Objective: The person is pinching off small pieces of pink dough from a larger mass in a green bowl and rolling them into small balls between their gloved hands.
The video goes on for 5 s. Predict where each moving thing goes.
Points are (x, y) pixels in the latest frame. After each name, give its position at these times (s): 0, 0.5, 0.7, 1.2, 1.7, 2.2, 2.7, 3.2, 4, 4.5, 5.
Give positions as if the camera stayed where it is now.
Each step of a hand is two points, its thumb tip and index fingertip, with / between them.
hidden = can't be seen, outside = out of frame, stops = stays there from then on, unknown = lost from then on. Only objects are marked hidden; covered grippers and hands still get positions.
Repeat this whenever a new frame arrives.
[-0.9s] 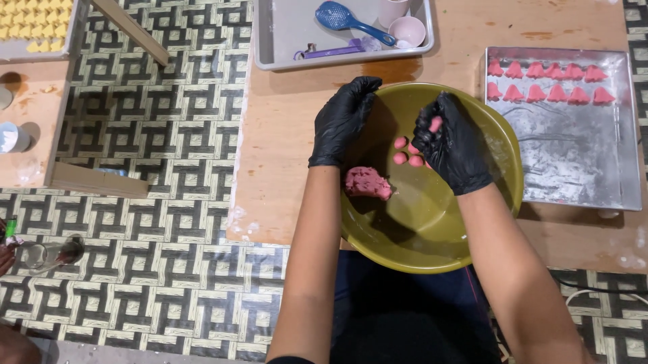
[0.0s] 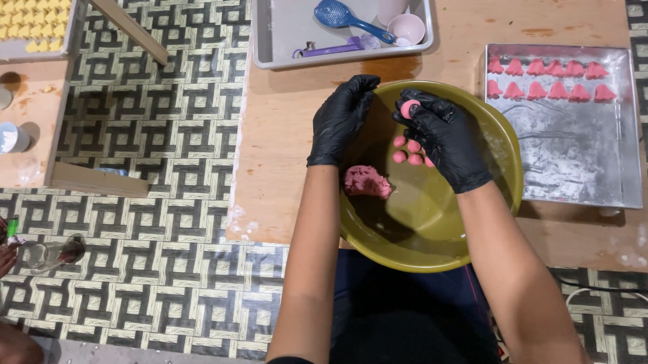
small piece of pink dough: (410, 109) (408, 110) (409, 111) (413, 107) (416, 104) (418, 102) (422, 100) (426, 104) (428, 102) (417, 100) (430, 96)
right hand: (402, 107)/(397, 110) (399, 106)/(396, 111) (398, 108)/(397, 112) (402, 106)/(398, 112) (406, 101)/(404, 107) (403, 101)/(404, 105) (412, 94)/(412, 100) (422, 91)/(416, 99) (418, 97)/(416, 103) (404, 101)/(405, 102) (422, 91)/(419, 92)

